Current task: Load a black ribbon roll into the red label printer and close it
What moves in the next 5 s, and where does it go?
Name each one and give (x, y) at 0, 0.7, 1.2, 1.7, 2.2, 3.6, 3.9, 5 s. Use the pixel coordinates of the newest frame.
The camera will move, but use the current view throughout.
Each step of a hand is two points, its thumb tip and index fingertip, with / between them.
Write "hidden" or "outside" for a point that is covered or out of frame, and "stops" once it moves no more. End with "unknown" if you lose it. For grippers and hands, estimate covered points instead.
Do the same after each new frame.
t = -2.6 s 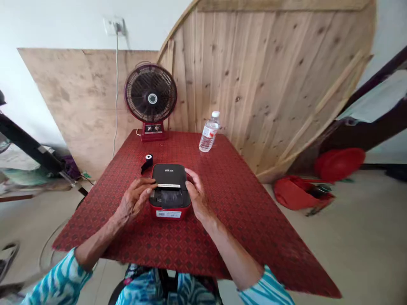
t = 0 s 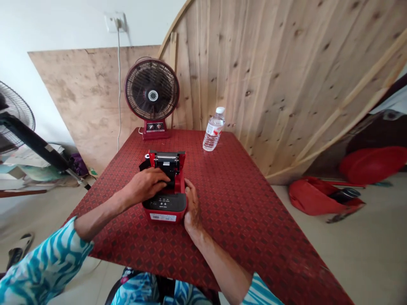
black ribbon roll with white core: (146, 160) (146, 160) (146, 160) (147, 159) (134, 158) (169, 182) (170, 185) (171, 188)
black ribbon roll with white core: (167, 180) (156, 174) (129, 163) stops
left hand: (167, 186)/(171, 184) (153, 181)/(161, 170) (131, 164)/(130, 158) (142, 160)/(147, 153) (136, 158)/(140, 150) (163, 185)/(171, 182) (166, 186)/(170, 186) (166, 191)/(168, 195)

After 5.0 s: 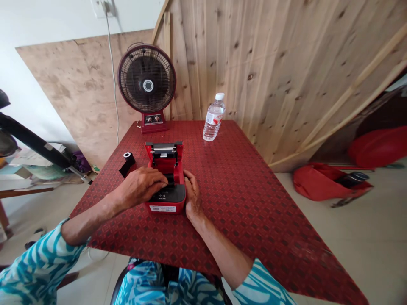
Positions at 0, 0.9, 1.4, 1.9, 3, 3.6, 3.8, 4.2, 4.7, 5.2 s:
black ribbon roll with white core: (168, 180) (159, 175) (159, 180) hidden hidden hidden hidden hidden hidden hidden
left hand: (165, 183)/(167, 187) (158, 206)/(167, 206) (158, 206)/(166, 205) (145, 191)/(149, 179) (147, 183)/(147, 174) (147, 184)/(148, 170) (146, 184)/(148, 170) (144, 184)/(147, 172) (145, 187)/(149, 175) (145, 188)/(150, 177)
right hand: (186, 178)/(182, 171) (189, 168)/(185, 161) (184, 149)/(174, 150) (186, 180)/(177, 181) (190, 178)/(183, 172) stops

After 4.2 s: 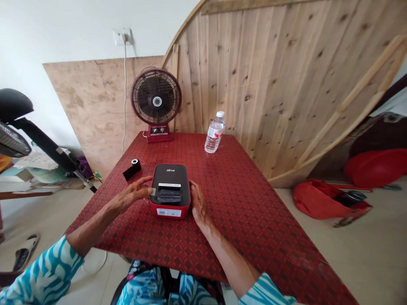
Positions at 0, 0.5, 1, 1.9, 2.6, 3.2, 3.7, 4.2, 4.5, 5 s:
black ribbon roll with white core: hidden hidden hidden (169, 185) (170, 180) (172, 183) (175, 181) (148, 158) (151, 162) (150, 162)
left hand: (153, 188)/(155, 178) (153, 192)/(156, 181) (153, 192)/(156, 183) (154, 191)/(157, 184) (171, 175)/(176, 175) (172, 183)/(175, 185) (172, 183)/(178, 175) (147, 157)/(147, 154) (151, 162)/(149, 158) (139, 168)/(138, 163)

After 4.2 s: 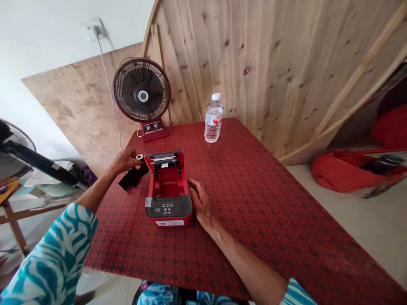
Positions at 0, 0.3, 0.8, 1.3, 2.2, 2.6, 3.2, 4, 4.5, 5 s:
black ribbon roll with white core: (130, 176) (130, 176) (131, 172) (135, 181) (169, 191) (171, 194) (165, 191) hidden hidden hidden
left hand: (140, 162)/(139, 159) (146, 166)/(144, 162) (133, 175)/(133, 169) (136, 184)/(137, 176) (168, 191)/(172, 186) (166, 196)/(169, 198) (167, 221)/(171, 214) (152, 211)/(154, 193) (147, 196)/(148, 186) (150, 198)/(153, 184)
right hand: (191, 187)/(185, 181) (191, 187)/(185, 180) (191, 188)/(185, 180) (191, 187)/(185, 180) (190, 188)/(184, 180) (190, 188)/(184, 180) (193, 165)/(189, 159) (187, 182)/(183, 175) (192, 181)/(187, 173) (190, 183)/(185, 175)

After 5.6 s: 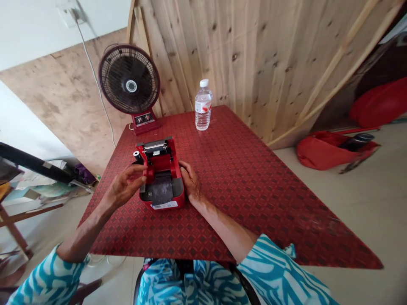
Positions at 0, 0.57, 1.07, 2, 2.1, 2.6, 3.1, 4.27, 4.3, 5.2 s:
black ribbon roll with white core: (138, 157) (138, 157) (138, 157) (138, 157) (139, 156) (143, 171) (162, 172) (164, 177) (164, 177) hidden
black ribbon roll with white core: (162, 177) (164, 174) (149, 168) (128, 160) stops
left hand: (150, 178)/(151, 169) (166, 177)/(171, 175) unknown

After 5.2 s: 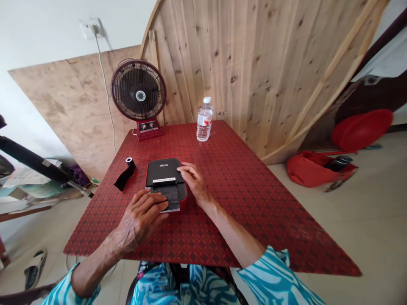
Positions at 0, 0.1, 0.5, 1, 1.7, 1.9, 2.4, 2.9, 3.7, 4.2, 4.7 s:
black ribbon roll with white core: hidden hidden hidden hidden hidden hidden (165, 179) (165, 179) (167, 177) (128, 149) hidden
left hand: (165, 213)/(169, 207) (161, 209)/(164, 197) (156, 199)/(157, 184) (139, 183)/(145, 178) (150, 181)/(150, 174) (150, 188)/(151, 177) (151, 190)/(153, 177) (160, 175)/(160, 169) (167, 182)/(175, 176) (130, 150)/(128, 143) unknown

